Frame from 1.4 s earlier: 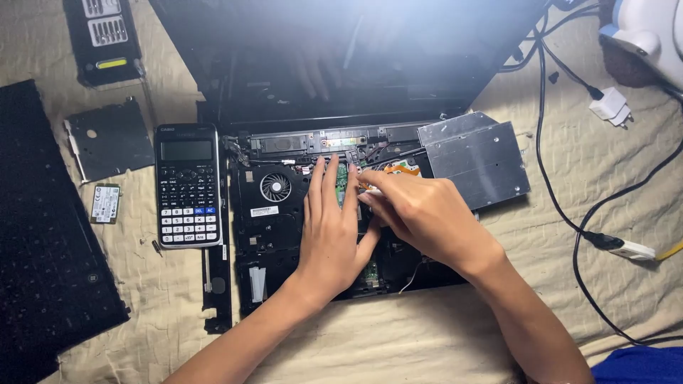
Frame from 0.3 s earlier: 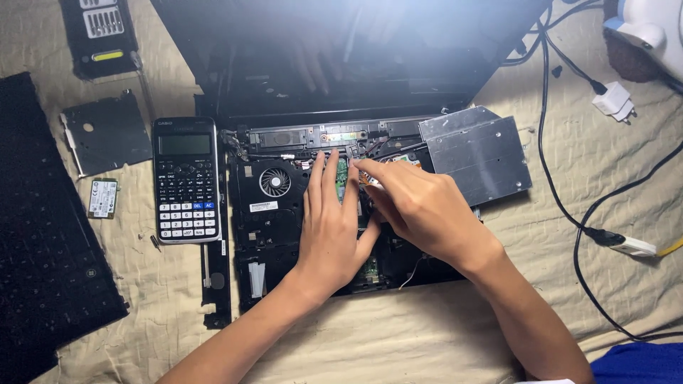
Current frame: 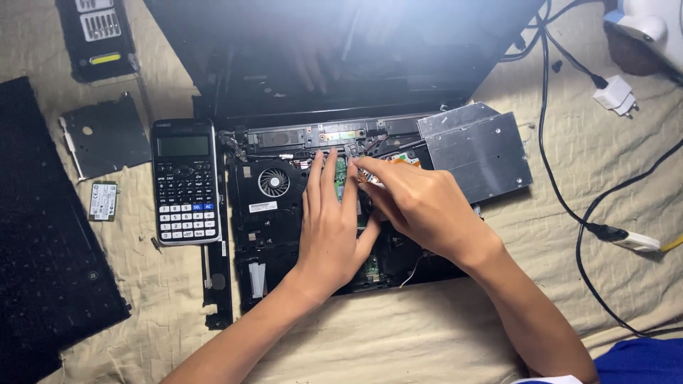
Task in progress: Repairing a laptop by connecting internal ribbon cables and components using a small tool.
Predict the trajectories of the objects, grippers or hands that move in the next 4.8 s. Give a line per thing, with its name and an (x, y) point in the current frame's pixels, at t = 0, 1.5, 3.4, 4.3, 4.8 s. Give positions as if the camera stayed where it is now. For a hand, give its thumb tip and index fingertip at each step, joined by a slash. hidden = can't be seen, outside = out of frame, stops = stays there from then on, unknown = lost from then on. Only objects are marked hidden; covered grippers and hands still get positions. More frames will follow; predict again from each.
small white-handled screwdriver: (368, 177) (443, 157) hidden (582, 287) hidden
left hand: (376, 215)/(352, 168) (379, 210)/(375, 164) (382, 215)/(379, 168) stops
right hand: (370, 183)/(354, 160) (428, 157)/(425, 124) (624, 246)/(622, 239) (593, 304)/(526, 332) unknown

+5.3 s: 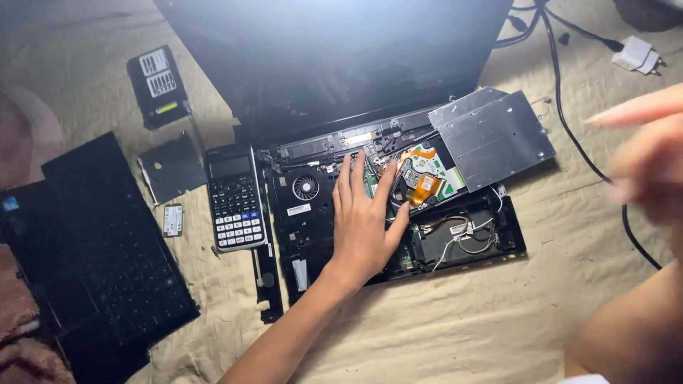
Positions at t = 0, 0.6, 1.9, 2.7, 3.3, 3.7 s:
small white-handled screwdriver: hidden (522, 177) (454, 189) hidden hidden hidden
left hand: (406, 203)/(395, 162) (408, 201)/(395, 161) (428, 219)/(434, 180) stops

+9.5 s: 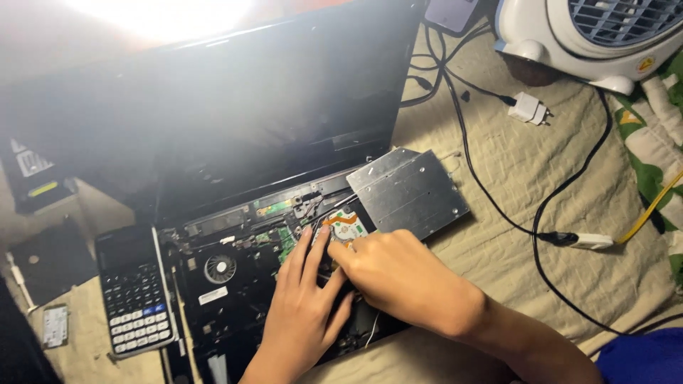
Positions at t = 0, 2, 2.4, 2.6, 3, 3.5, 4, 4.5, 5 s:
small white-handled screwdriver: hidden hidden hidden hidden (513, 290) (550, 217) (514, 225) (530, 229) (522, 226)
black smartphone: (452, 14) hidden (457, 84) (497, 110) (485, 285) (485, 285) (485, 289) stops

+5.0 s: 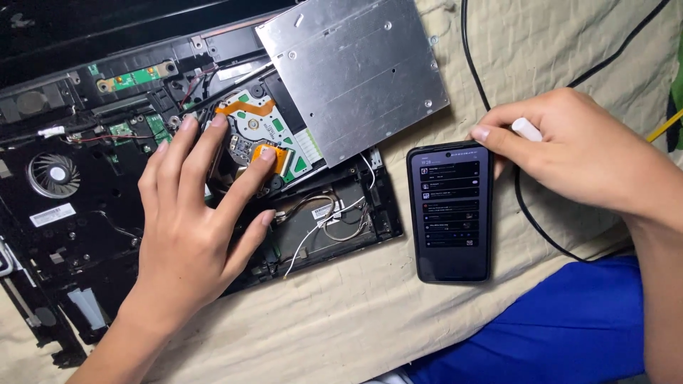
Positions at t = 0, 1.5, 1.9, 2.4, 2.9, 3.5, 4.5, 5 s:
small white-handled screwdriver: (526, 130) (526, 132) (528, 131) (525, 133) (524, 134) (599, 102) hidden hidden
black smartphone: (450, 212) (449, 210) (451, 211) (450, 211) (449, 211) (477, 184) hidden hidden
left hand: (271, 206)/(268, 152) (269, 204)/(266, 151) (269, 203)/(266, 152) (269, 205)/(266, 153) (270, 205)/(269, 155) (268, 208)/(266, 153) (261, 201)/(257, 140) (258, 206)/(255, 146)
right hand: (478, 131)/(468, 164) (479, 131)/(475, 160) (479, 131)/(474, 160) (479, 133)/(475, 161) (479, 134)/(471, 158) (527, 115)/(510, 120) unknown

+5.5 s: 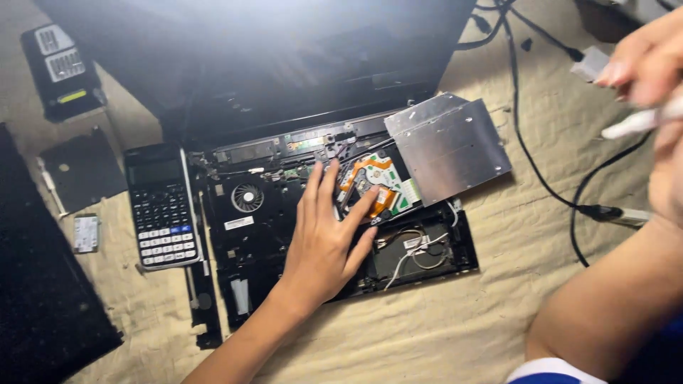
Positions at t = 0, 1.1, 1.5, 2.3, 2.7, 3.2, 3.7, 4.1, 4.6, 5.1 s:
small white-handled screwdriver: (640, 122) (409, 135) (411, 133) (403, 140) (407, 143) (407, 145) (402, 143) stops
right hand: (669, 117)/(636, 93) (365, 135)/(386, 150) (365, 131)/(388, 147) (379, 130)/(386, 133) (385, 131)/(391, 131) (383, 134)/(382, 133) (381, 151)/(378, 133) (382, 141)/(373, 129) (380, 140)/(383, 134) (385, 144)/(373, 121)

